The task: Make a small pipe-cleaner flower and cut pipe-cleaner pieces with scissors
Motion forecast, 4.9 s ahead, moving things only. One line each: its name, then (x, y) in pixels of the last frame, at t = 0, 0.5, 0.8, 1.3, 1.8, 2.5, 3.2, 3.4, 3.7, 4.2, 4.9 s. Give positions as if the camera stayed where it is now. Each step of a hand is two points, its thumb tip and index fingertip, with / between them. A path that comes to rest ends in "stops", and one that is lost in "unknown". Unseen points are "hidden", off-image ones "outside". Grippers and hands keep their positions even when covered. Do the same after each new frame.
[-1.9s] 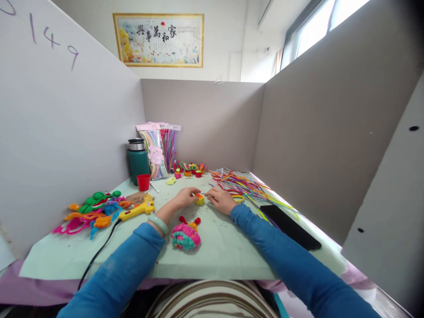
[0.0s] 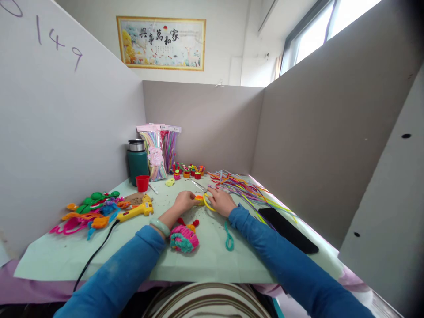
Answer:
scissors with yellow and red handles: (207, 195) (202, 203) (205, 195) (202, 201) (205, 198) (204, 198) (206, 202) (213, 189) (219, 188) (222, 191) (233, 196)
left hand: (199, 202)/(195, 200) (198, 202)/(195, 202) (197, 202)/(195, 201) (197, 201)/(194, 204) (195, 202)/(195, 203) (195, 202)/(194, 204) (195, 202)/(196, 204) (194, 202)/(195, 203) (194, 202)/(195, 203) (194, 203)/(198, 195) (202, 202)/(204, 191)
right hand: (209, 197)/(208, 190) (205, 202)/(203, 196) (207, 198)/(206, 192) (204, 204)/(203, 198) (208, 199)/(208, 196) (207, 199)/(206, 195) (208, 203)/(206, 198) (212, 192)/(211, 185) (212, 191)/(215, 182) (221, 195)/(221, 192) (206, 198)/(206, 191)

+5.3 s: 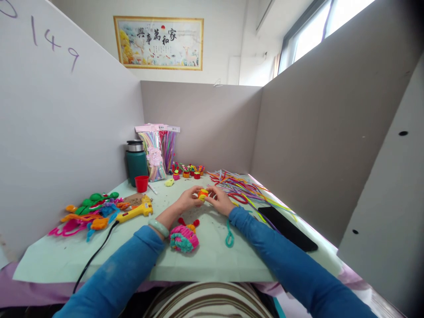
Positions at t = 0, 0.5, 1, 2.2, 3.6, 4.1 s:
left hand: (204, 202)/(204, 190) (204, 200)/(206, 189) (205, 198)/(206, 187) (203, 192)/(205, 189) (200, 192)/(202, 192) (197, 187)/(201, 190)

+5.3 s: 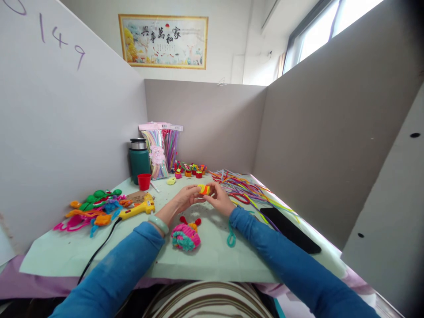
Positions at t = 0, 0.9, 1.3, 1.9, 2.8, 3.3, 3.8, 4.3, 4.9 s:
small yellow and orange pipe-cleaner piece: (206, 190) (204, 189) (205, 191) (204, 194) (204, 193) (205, 192) (205, 193) (204, 191) (202, 201)
left hand: (202, 190)/(202, 189) (203, 190)/(205, 189) (204, 192)/(203, 190) (206, 196)/(202, 195) (208, 196)/(206, 193) (208, 196)/(208, 192) (208, 199)/(210, 192) (209, 198)/(208, 191) (201, 206)/(201, 205)
right hand: (205, 196)/(207, 187) (210, 191)/(207, 187) (210, 192)/(209, 187) (210, 196)/(209, 195) (208, 195)/(207, 190) (207, 193)/(205, 190) (208, 194)/(207, 192) (207, 194)/(207, 192) (204, 205)/(203, 201)

